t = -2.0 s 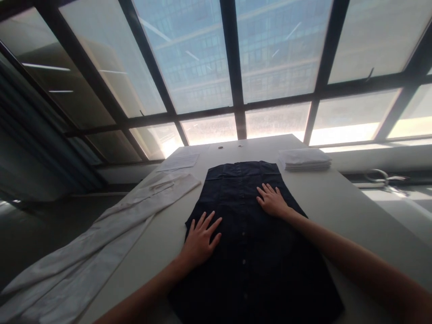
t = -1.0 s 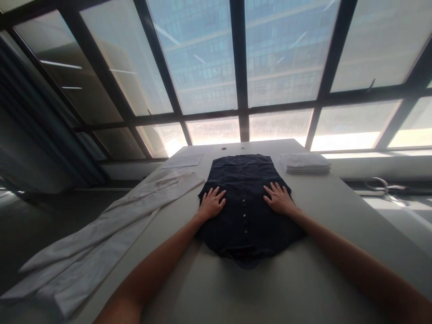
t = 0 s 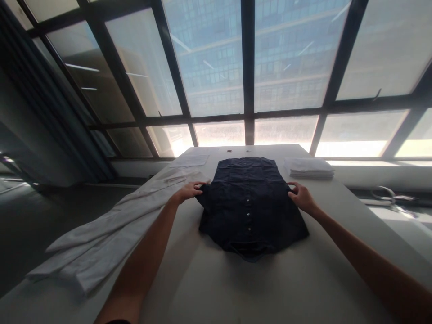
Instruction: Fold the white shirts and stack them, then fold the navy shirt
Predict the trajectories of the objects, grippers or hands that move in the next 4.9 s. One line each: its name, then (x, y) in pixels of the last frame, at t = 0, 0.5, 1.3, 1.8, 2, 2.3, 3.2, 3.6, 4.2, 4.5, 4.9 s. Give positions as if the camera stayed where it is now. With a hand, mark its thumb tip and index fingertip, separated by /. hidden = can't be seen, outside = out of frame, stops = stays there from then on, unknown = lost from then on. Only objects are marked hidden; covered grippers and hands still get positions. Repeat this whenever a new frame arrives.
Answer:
left hand: (205, 194)/(207, 185) (184, 202)/(192, 192) (225, 201)/(227, 194) (218, 197)/(215, 189) (228, 200)/(229, 191) (252, 235)/(259, 221) (254, 228)/(255, 210) (254, 227)/(255, 210) (255, 229)/(256, 211) (230, 207)/(229, 197) (233, 207)/(234, 196)
right hand: (289, 193)/(286, 184) (321, 206)/(319, 199) (282, 200)/(283, 191) (292, 200)/(294, 190) (289, 198)/(289, 187) (258, 230)/(252, 212) (257, 222)/(255, 206) (283, 198)/(286, 190) (268, 206)/(267, 194) (263, 213)/(261, 201) unknown

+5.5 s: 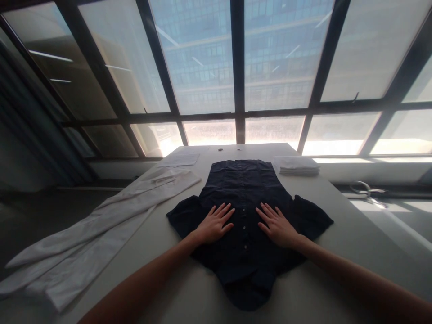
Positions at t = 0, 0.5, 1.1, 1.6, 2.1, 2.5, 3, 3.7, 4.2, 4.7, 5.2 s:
navy button-up shirt: (244, 212) (244, 213) (244, 213) (244, 213) (244, 213) (244, 213) (244, 213) (244, 215) (245, 228) (245, 226) (246, 223)
right hand: (258, 224)/(256, 209) (233, 208)/(233, 196) (259, 188)/(261, 181) (256, 190)/(256, 183) (244, 194)/(242, 186) (251, 190)/(252, 182) (263, 185)/(266, 179) (263, 186)/(265, 179) (264, 194)/(265, 186) (244, 183)/(244, 176) (259, 174)/(262, 169)

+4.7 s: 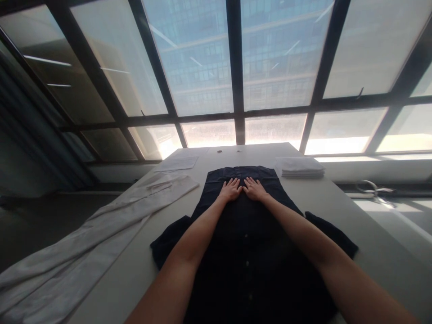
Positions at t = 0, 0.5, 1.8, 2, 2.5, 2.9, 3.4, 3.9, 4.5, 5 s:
navy button-up shirt: (246, 236) (246, 233) (246, 233) (246, 233) (246, 233) (246, 232) (246, 218) (243, 207) stops
left hand: (241, 186)/(240, 179) (227, 177)/(224, 172) (231, 175)/(228, 171) (236, 178)/(233, 172) (253, 218)/(249, 204) (218, 253)/(222, 230) (220, 235)/(222, 217) (218, 219)/(219, 206) (214, 216)/(216, 205) (250, 215)/(254, 204)
right hand: (245, 187)/(244, 179) (260, 176)/(263, 171) (257, 175)/(259, 170) (259, 172)/(260, 166) (259, 189)/(258, 182) (270, 233)/(267, 214) (269, 221)/(267, 206) (272, 203)/(272, 192) (299, 186)/(297, 180) (304, 199)/(311, 201)

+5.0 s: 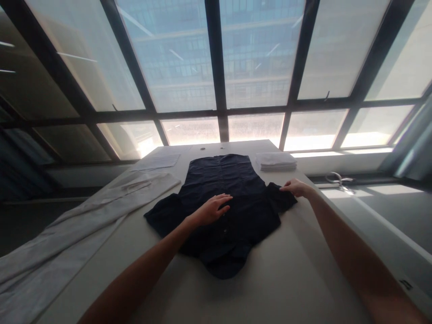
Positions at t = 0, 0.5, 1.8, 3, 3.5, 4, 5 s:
left hand: (229, 208)/(233, 198) (237, 210)/(241, 203) (240, 212)/(245, 201) (241, 212)/(245, 201) (241, 211)/(245, 201) (239, 212)/(244, 202) (239, 213)/(242, 198)
right hand: (278, 190)/(284, 191) (275, 185)/(277, 187) (263, 188)/(265, 181) (261, 187)/(260, 178) (249, 199)/(247, 190) (249, 200)/(247, 191) (246, 207)/(244, 195)

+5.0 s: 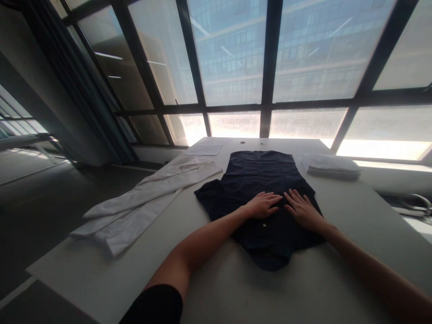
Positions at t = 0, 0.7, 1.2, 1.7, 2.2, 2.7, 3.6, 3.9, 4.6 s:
right hand: (286, 205)/(285, 194) (290, 202)/(289, 190) (290, 197)/(291, 186) (312, 191)/(313, 189) (316, 193)/(313, 190) (316, 191)/(312, 189) (289, 202)/(286, 192) stops

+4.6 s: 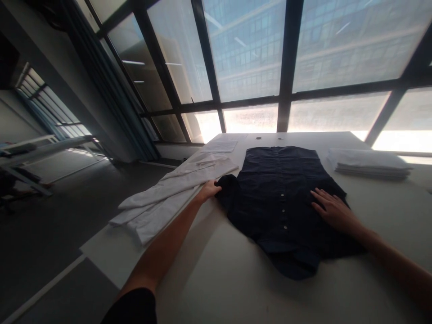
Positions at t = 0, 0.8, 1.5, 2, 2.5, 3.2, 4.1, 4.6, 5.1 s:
left hand: (222, 188)/(221, 187) (248, 197)/(248, 187) (262, 199)/(263, 187) (262, 203)/(268, 192) (250, 188)/(249, 180) (261, 201)/(267, 191) unknown
right hand: (313, 204)/(310, 192) (313, 203)/(310, 192) (313, 202)/(311, 190) (308, 206)/(303, 193) (308, 206)/(303, 192) (312, 201)/(309, 190) (309, 207)/(304, 192) (323, 194)/(324, 183) (327, 196)/(329, 187)

